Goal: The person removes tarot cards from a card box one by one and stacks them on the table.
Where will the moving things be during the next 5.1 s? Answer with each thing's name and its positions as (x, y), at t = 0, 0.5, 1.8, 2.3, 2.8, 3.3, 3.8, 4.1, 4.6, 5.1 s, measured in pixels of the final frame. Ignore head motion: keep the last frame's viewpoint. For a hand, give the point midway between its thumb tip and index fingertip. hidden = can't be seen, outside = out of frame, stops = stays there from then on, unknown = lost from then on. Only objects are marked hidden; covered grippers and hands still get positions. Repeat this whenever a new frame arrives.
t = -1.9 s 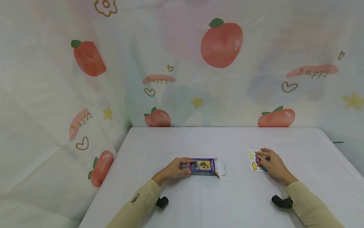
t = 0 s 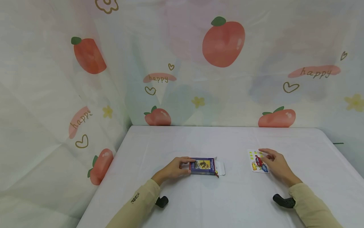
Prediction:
right hand: (265, 153) (267, 151) (232, 162) (225, 166) (222, 168) (222, 170) (224, 169) (225, 168) (228, 168) (230, 168)

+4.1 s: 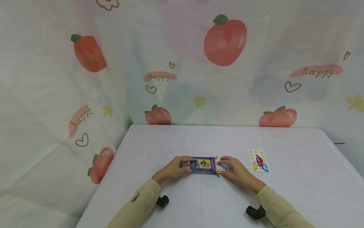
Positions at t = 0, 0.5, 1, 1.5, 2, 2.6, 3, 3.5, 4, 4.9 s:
tarot card with a blue craftsman and a column of coins: (219, 167) (220, 167) (222, 166) (224, 165) (225, 165) (228, 162) (232, 163) (238, 163) (246, 161) (258, 159)
right hand: (226, 168) (228, 167) (231, 168) (233, 166) (237, 164) (239, 158) (244, 155) (248, 152) (257, 149) (267, 147)

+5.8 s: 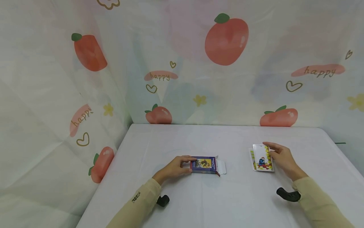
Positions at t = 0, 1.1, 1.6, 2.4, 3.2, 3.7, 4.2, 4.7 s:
right hand: (272, 146) (268, 151) (267, 152) (267, 152) (267, 152) (268, 150) (269, 148) (254, 154)

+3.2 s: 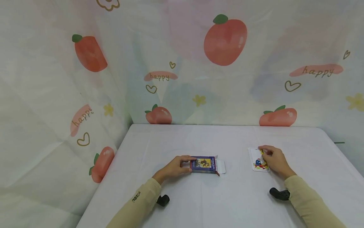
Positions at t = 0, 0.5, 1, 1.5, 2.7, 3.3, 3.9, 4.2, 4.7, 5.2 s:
right hand: (266, 151) (267, 150) (269, 147) (253, 154) (228, 166) (224, 168) (223, 169) (223, 169) (226, 167) (232, 165)

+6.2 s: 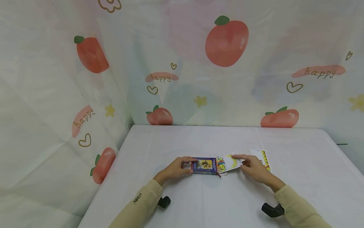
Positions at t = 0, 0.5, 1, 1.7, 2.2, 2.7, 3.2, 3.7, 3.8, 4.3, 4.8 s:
tarot card with a yellow rainbow and a family: (229, 163) (234, 159) (239, 159) (249, 157) (256, 155) (263, 156) (262, 158) (261, 159) stops
right hand: (242, 161) (245, 157) (250, 151) (259, 147) (266, 145) (272, 144) (269, 148) (267, 151) (267, 151) (266, 153) (265, 153)

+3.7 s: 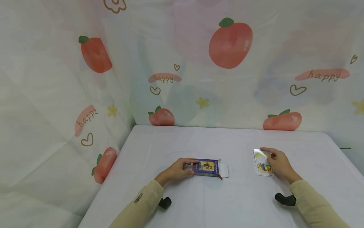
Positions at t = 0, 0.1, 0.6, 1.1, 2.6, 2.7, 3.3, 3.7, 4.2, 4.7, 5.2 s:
right hand: (270, 153) (270, 154) (268, 155) (268, 156) (267, 153) (267, 153) (273, 146) (262, 149) (243, 158) (231, 165) (226, 168)

